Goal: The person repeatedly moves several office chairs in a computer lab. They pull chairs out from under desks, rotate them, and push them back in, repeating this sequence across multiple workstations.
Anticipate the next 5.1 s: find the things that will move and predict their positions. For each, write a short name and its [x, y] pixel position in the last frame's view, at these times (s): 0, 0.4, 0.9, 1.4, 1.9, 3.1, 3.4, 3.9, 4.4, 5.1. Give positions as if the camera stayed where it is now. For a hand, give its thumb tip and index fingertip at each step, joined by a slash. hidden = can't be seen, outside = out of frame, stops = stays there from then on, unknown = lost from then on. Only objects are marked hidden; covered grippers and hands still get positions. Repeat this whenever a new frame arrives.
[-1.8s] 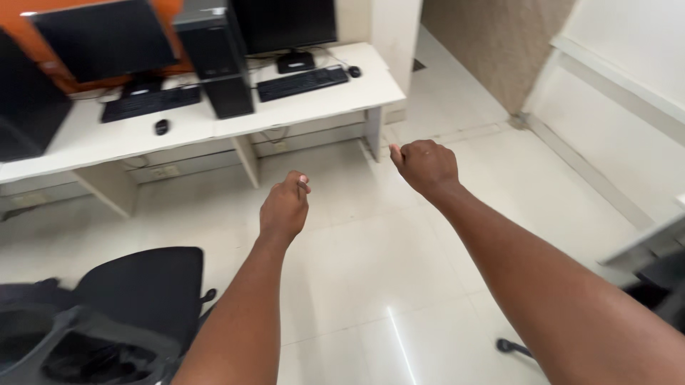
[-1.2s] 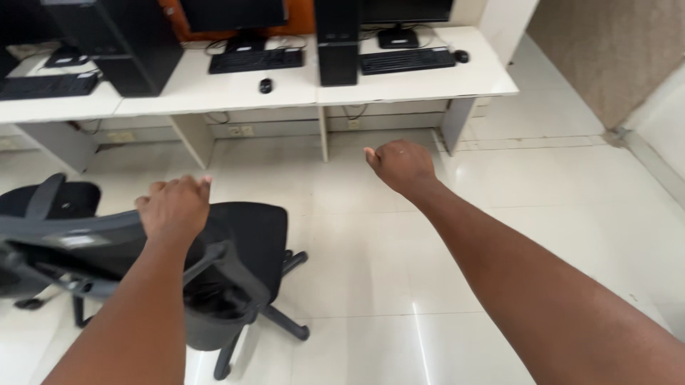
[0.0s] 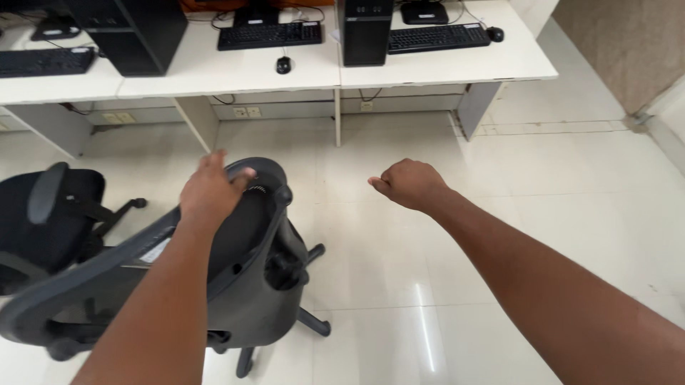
black armless office chair: [219, 273] [224, 286] [248, 325] [290, 320] [403, 287] [468, 260] [458, 259] [463, 231] [496, 202] [470, 211]
left hand: [248, 171]/[220, 158] [205, 188]/[206, 211] [240, 228]/[248, 248] [282, 221]/[286, 241] [400, 193]/[393, 211] [443, 177]/[430, 183] [404, 179]/[393, 187] [426, 170]/[410, 167] [482, 156]/[457, 152] [419, 141]/[407, 161]
right hand: [373, 180]/[398, 199] [346, 195]/[371, 210] [262, 202]/[274, 213] [302, 198]/[305, 198] [423, 175]/[428, 202] [527, 181]/[527, 194] [483, 198]/[500, 198] [486, 174]/[501, 171] [536, 156]/[551, 166] [514, 152]/[526, 176]

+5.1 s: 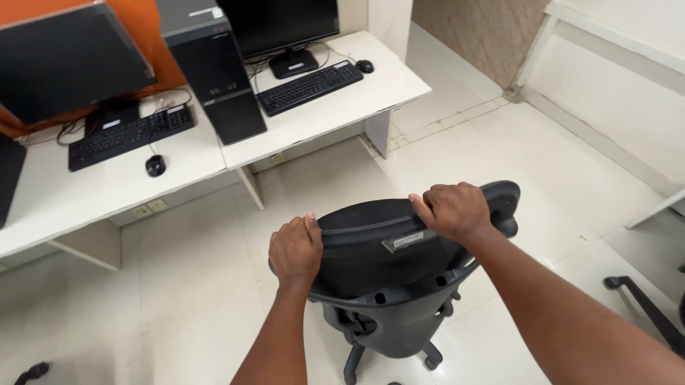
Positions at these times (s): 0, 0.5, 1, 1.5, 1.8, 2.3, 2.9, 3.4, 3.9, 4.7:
black armless office chair: [391, 278] [392, 254] [385, 214] [373, 190] [367, 188] [369, 189] [365, 177] [363, 184] [359, 193] [404, 221]
left hand: [313, 213]/[310, 236] [308, 190]/[307, 213] [309, 174]/[310, 193] [291, 153]/[293, 174] [290, 149]/[292, 171] [294, 154]/[295, 173] [291, 143]/[293, 161] [294, 138]/[295, 155] [278, 194]/[270, 177] outside
right hand: [413, 194]/[435, 212] [424, 170]/[430, 176] [414, 133]/[421, 147] [388, 115]/[400, 133] [381, 115]/[396, 132] [390, 119]/[394, 131] [382, 108]/[393, 123] [386, 115]/[398, 128] [360, 129]/[368, 117] [31, 321]/[83, 320]

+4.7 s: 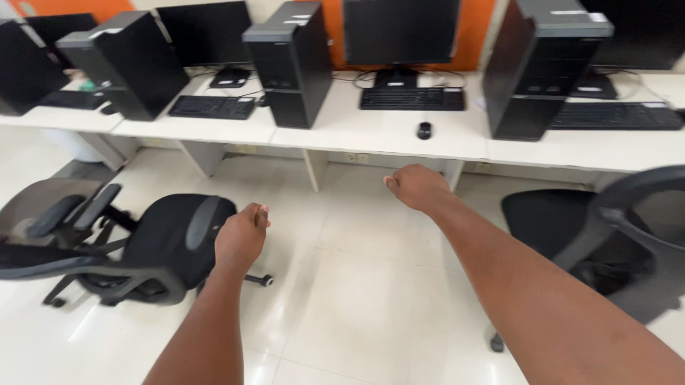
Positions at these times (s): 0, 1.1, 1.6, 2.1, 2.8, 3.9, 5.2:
black office chair with armrests: [161, 251] [129, 254] [147, 244] [154, 238] [161, 257] [216, 258] [364, 243]
left hand: [263, 207]/[263, 216] [73, 300]/[82, 272] [145, 282]/[145, 272] [145, 277]/[136, 262] [188, 301]/[168, 297] [245, 286]/[233, 296] [308, 236]/[300, 252]
right hand: [388, 178]/[400, 194] [231, 183]/[254, 198] [229, 218]/[250, 232] [210, 221]/[229, 222] [228, 218]/[244, 225] [305, 210]/[324, 222] [444, 236]/[442, 258]

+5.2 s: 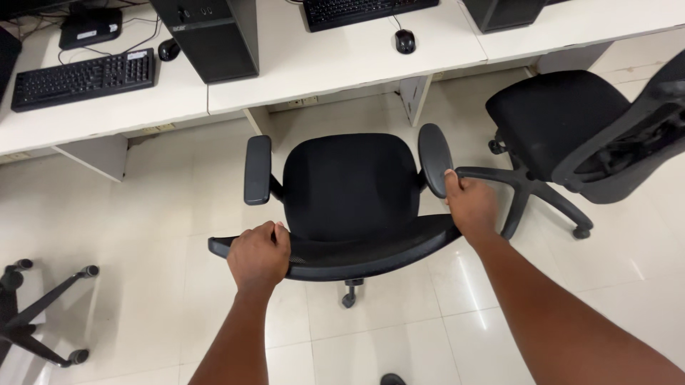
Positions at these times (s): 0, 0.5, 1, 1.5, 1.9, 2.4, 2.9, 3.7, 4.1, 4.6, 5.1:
black office chair with armrests: [351, 209] [353, 186] [345, 178] [340, 175] [338, 172] [396, 164] stops
brown mesh office chair: [16, 315] [16, 315] [16, 315] [16, 315] [16, 315] [16, 315] [16, 315] [16, 315] outside outside outside
left hand: [278, 224]/[275, 247] [288, 199]/[287, 221] [281, 183]/[282, 205] [278, 178]/[282, 201] [283, 183]/[275, 180] [252, 201]/[245, 177] outside/[13, 287] outside outside outside outside
right hand: [447, 172]/[447, 199] [461, 145]/[459, 172] [452, 124]/[453, 151] [461, 115]/[452, 141] [455, 169]/[474, 155] [378, 125]/[389, 130] [147, 171]/[201, 185] outside/[21, 229] outside outside outside

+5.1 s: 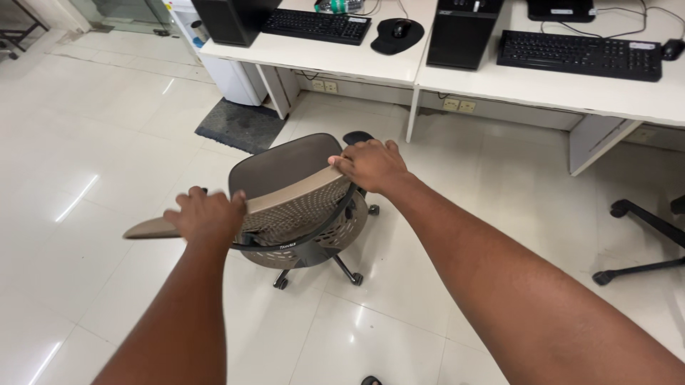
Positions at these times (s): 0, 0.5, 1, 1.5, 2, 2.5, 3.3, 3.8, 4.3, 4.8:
brown mesh office chair: [291, 203] [270, 217] [298, 228] [348, 229] [426, 234] [493, 232] [552, 212] [512, 212] [511, 211] [500, 197]
left hand: [235, 191]/[221, 206] [219, 220]/[197, 242] [274, 225]/[264, 233] [339, 226]/[325, 232] [462, 232]/[441, 231] [518, 223]/[494, 227] [556, 186]/[531, 186] [536, 203]/[513, 202] [565, 188]/[555, 190] [385, 175]/[379, 182]
right hand: [328, 160]/[341, 167] [296, 180]/[315, 190] [358, 152]/[371, 173] [435, 151]/[447, 181] [586, 179]/[585, 212] outside outside outside outside [509, 116]/[516, 125]

